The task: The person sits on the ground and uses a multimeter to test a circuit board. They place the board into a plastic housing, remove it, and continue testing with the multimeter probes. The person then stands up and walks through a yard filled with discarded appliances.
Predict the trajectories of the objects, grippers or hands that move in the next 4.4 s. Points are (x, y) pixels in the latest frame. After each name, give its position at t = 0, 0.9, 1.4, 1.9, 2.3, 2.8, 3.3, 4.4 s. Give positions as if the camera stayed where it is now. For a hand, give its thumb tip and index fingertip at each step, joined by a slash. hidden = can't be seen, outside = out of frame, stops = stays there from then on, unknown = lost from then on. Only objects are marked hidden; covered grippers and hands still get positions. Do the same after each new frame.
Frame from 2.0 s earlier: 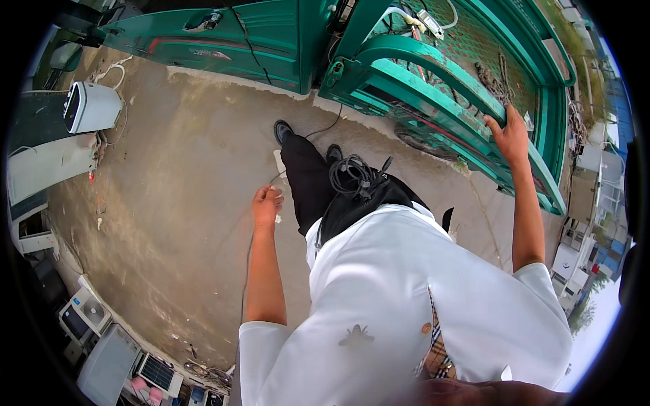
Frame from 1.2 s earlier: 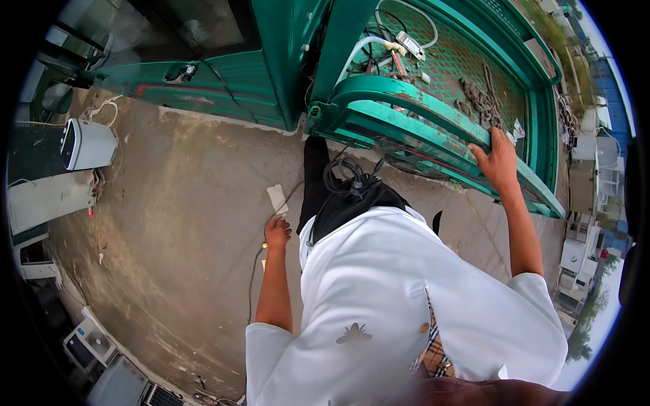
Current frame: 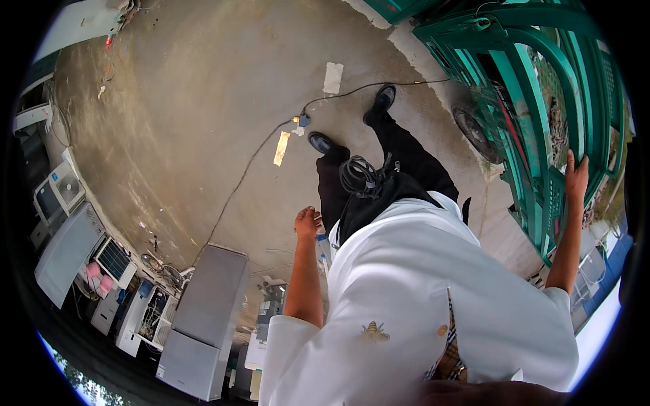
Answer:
left hand: (311, 206)/(314, 206) (305, 230)/(306, 228) (292, 224)/(294, 219) (285, 250)/(288, 248) (290, 244)/(293, 242) (256, 211)/(260, 210) (208, 241)/(212, 236) (197, 267)/(199, 264)
right hand: (570, 152)/(581, 154) (570, 136)/(581, 138) (546, 134)/(566, 137) (329, 90)/(345, 86) (278, 90)/(289, 86) (148, 91)/(153, 88) (136, 163)/(138, 158) (135, 231)/(136, 227)

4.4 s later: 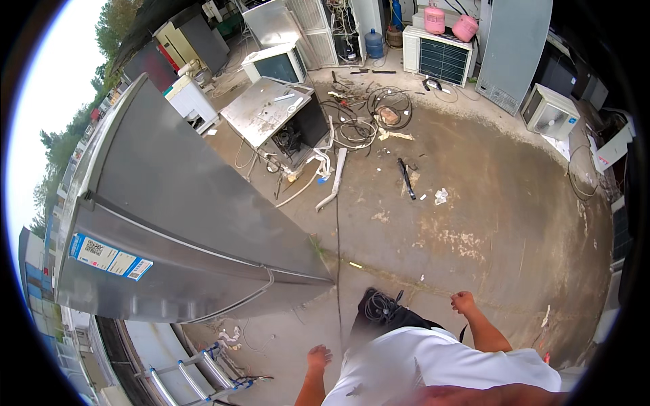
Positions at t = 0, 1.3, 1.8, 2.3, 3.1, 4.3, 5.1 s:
left hand: (324, 346)/(324, 346) (282, 211)/(283, 213) (178, 148)/(182, 149) unknown
right hand: (451, 295)/(451, 298) (382, 166)/(386, 170) (346, 138)/(350, 143) (282, 140)/(288, 144) (233, 138)/(238, 141) (218, 136)/(219, 138) (242, 93)/(242, 94)

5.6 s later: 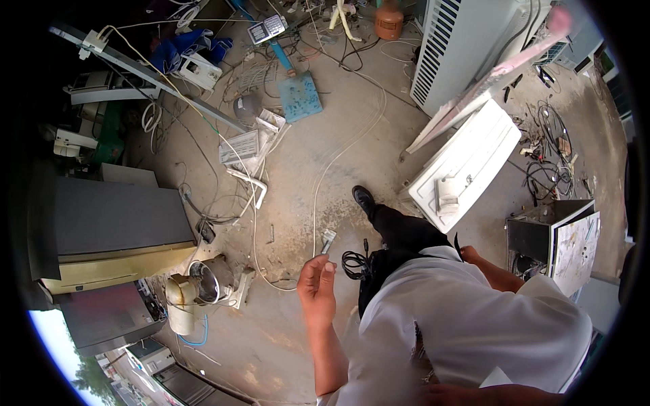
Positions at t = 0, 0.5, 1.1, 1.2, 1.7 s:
left hand: (329, 266)/(327, 259) (248, 161)/(250, 159) (230, 64)/(233, 67) (230, 59)/(233, 62) (241, 37)/(243, 42)
right hand: (455, 253)/(457, 256) (398, 173)/(403, 179) (345, 91)/(349, 98) (341, 85)/(345, 91) (281, 35)/(288, 30)

